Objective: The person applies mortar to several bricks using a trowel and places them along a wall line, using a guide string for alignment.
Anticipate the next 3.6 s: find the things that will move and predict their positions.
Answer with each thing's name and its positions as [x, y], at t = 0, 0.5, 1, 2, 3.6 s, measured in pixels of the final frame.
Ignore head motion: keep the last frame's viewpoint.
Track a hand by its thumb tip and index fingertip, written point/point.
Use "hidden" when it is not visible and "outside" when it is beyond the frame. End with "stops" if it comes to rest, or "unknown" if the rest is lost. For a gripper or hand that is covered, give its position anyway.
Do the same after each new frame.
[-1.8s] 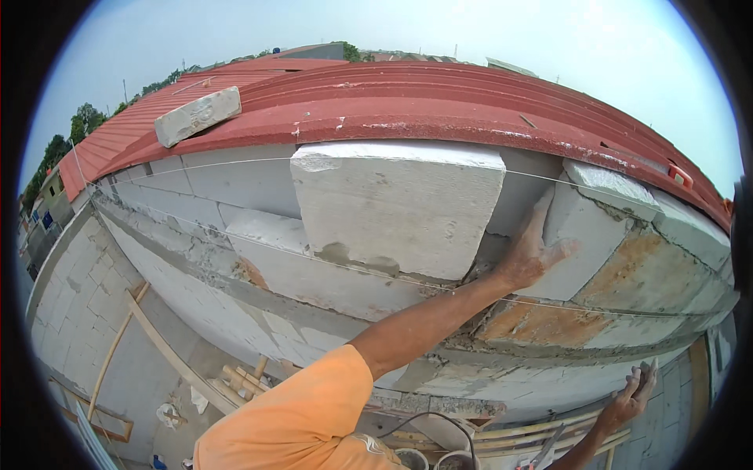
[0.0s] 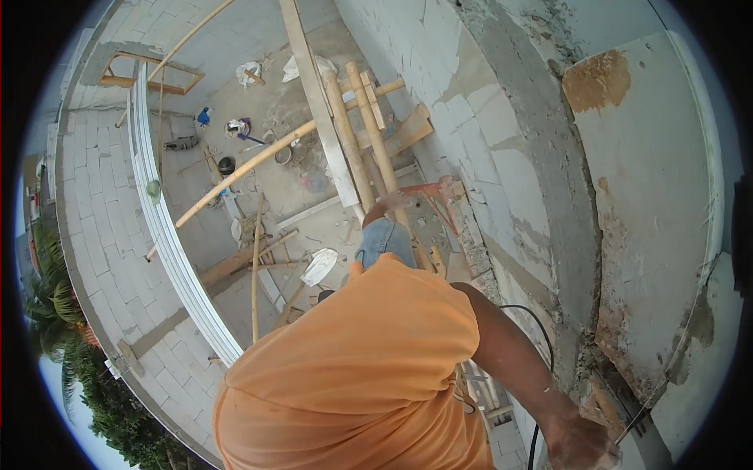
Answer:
left hand: outside/[597, 468] [582, 435]/[598, 426] [599, 366]/[613, 384] [619, 315]/[631, 340] [633, 307]/[652, 317]

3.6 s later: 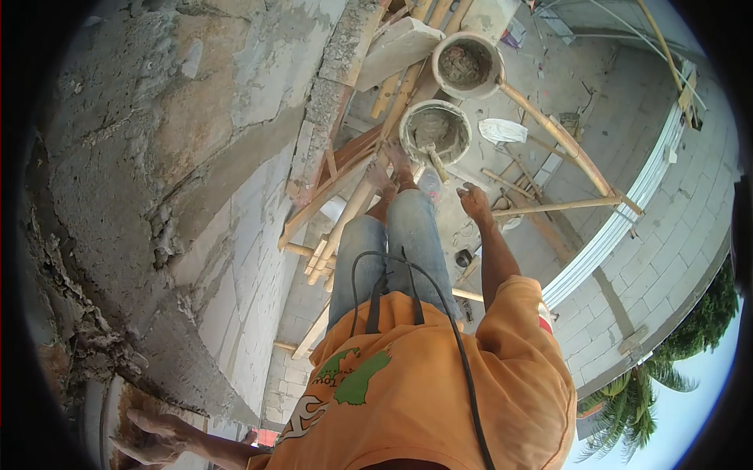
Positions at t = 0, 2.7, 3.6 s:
wooden-handled mortar trowel: [433, 153] [423, 158] [585, 86]
right hand: [459, 190]/[464, 185] [402, 190]/[425, 179] [533, 132]/[549, 115]

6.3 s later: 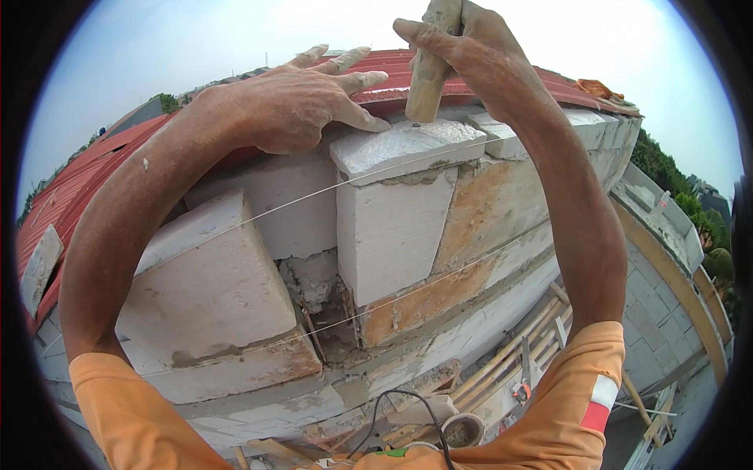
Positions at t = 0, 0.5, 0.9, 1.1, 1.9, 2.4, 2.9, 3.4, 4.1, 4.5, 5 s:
wooden-handled mortar trowel: [438, 29] [433, 25] [431, 31] [433, 28] [431, 42] [553, 81] [589, 202] [475, 241] [458, 257] [414, 275] [454, 354]
left hand: [303, 106]/[375, 121] [301, 118]/[370, 128] [301, 123]/[368, 129] [303, 124]/[371, 127] [302, 123]/[373, 127] [308, 115]/[366, 125] [302, 102]/[361, 113] [308, 118]/[363, 116] [307, 123]/[360, 115] [312, 128]/[366, 118] [313, 137]/[359, 125]
right hand: [418, 36]/[424, 41] [403, 42]/[417, 42] [403, 53]/[417, 48] [422, 47]/[435, 55] [421, 60]/[433, 76] [538, 69]/[540, 71] [545, 238]/[541, 235] [446, 290]/[451, 287] [421, 316]/[430, 312] [385, 344]/[393, 334] [443, 409]/[442, 394]

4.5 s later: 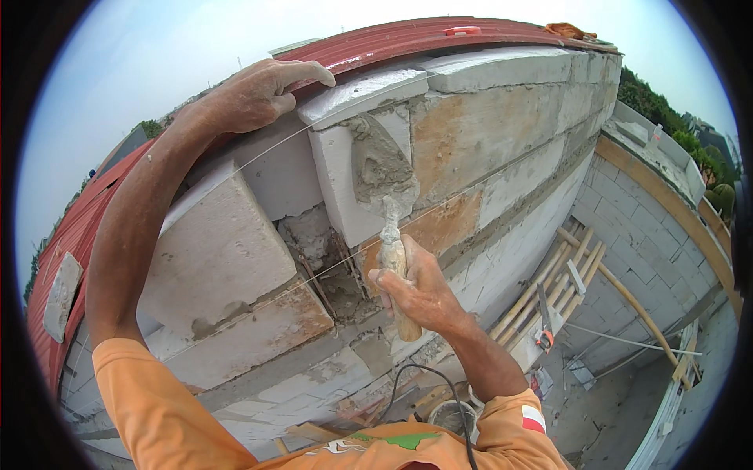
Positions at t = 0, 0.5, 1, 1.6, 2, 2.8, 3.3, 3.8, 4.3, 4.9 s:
wooden-handled mortar trowel: [388, 206] [450, 285] [487, 417] [534, 277] [529, 153] [431, 127] [425, 127] [490, 105] [514, 64] [457, 46]
left hand: [281, 102]/[323, 84] [284, 110]/[321, 93] [326, 103]/[340, 85] [289, 113]/[299, 74] [292, 214]/[290, 167] [305, 140]/[321, 90] [304, 150]/[318, 98] [299, 152]/[311, 104] [302, 154]/[310, 108] [324, 145]/[286, 143]
right hand: [373, 272]/[381, 264] [447, 340]/[446, 327] [482, 433]/[489, 428] [505, 311]/[513, 307] [499, 189]/[507, 183] [471, 169]/[474, 138] [469, 163]/[468, 130] [523, 144]/[525, 122] [482, 104]/[497, 107] [427, 86]/[433, 84]

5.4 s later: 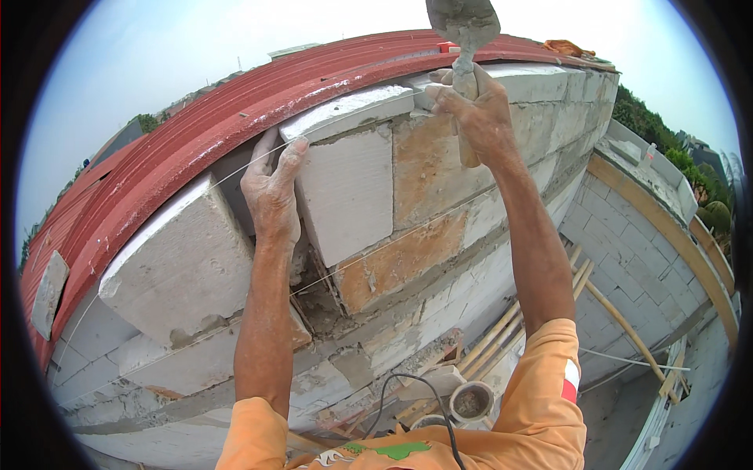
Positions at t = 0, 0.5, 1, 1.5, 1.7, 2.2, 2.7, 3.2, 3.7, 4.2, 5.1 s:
wooden-handled mortar trowel: [466, 49] [424, 53] [427, 48] [449, 31] [484, 61] [501, 71] [513, 201] [533, 238] [464, 383] [474, 383] [465, 428]
thin white cut brick: [347, 114] [346, 114] [347, 110] [357, 99] [363, 103] [387, 119] [435, 285] [431, 324] [420, 316] [435, 320] [467, 401]
left hand: [302, 145]/[278, 130] [307, 148]/[278, 130] [309, 136]/[290, 122] [306, 114]/[294, 112] [312, 117]/[298, 116] [339, 159]/[306, 142] [382, 295]/[402, 288] [402, 345]/[444, 335] [396, 348]/[441, 328] [409, 362]/[443, 335] [453, 408]/[464, 412]
right hand: [432, 90]/[440, 83] [405, 101]/[411, 90] [404, 95]/[415, 92] [416, 66]/[428, 61] [445, 96]/[453, 91] [462, 117]/[467, 111] [497, 270]/[500, 260] [508, 306]/[521, 293] [478, 408]/[488, 398] [486, 405]/[492, 401] [460, 445]/[469, 442]

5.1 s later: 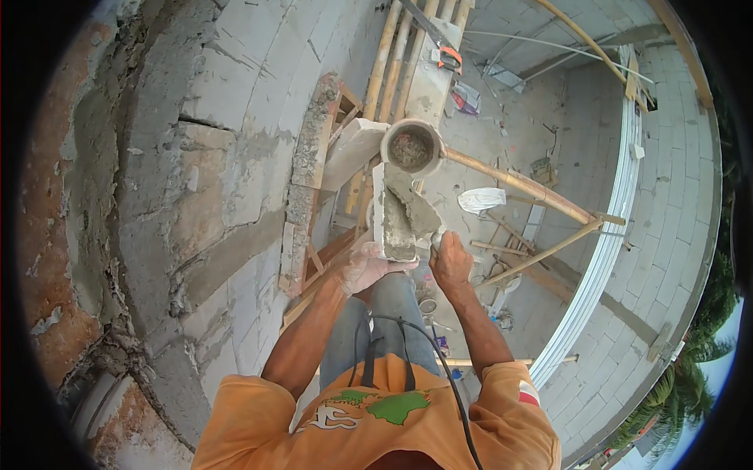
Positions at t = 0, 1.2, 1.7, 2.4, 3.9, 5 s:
wooden-handled mortar trowel: [425, 221] [432, 175] [417, 159] [372, 160] [379, 251] [372, 235]
thin white cut brick: [394, 215] [403, 191] [375, 201] [354, 210] [329, 257] [340, 260]
left hand: [376, 247]/[404, 219] [382, 209]/[398, 196] [373, 238]/[354, 194] [343, 200]/[337, 187] [319, 274]/[308, 261] [338, 264]/[336, 259]
right hand: [433, 249]/[442, 242] [430, 203]/[435, 197] [398, 178]/[401, 180] [361, 195]/[366, 186] [364, 280]/[375, 275] [364, 263]/[370, 251]

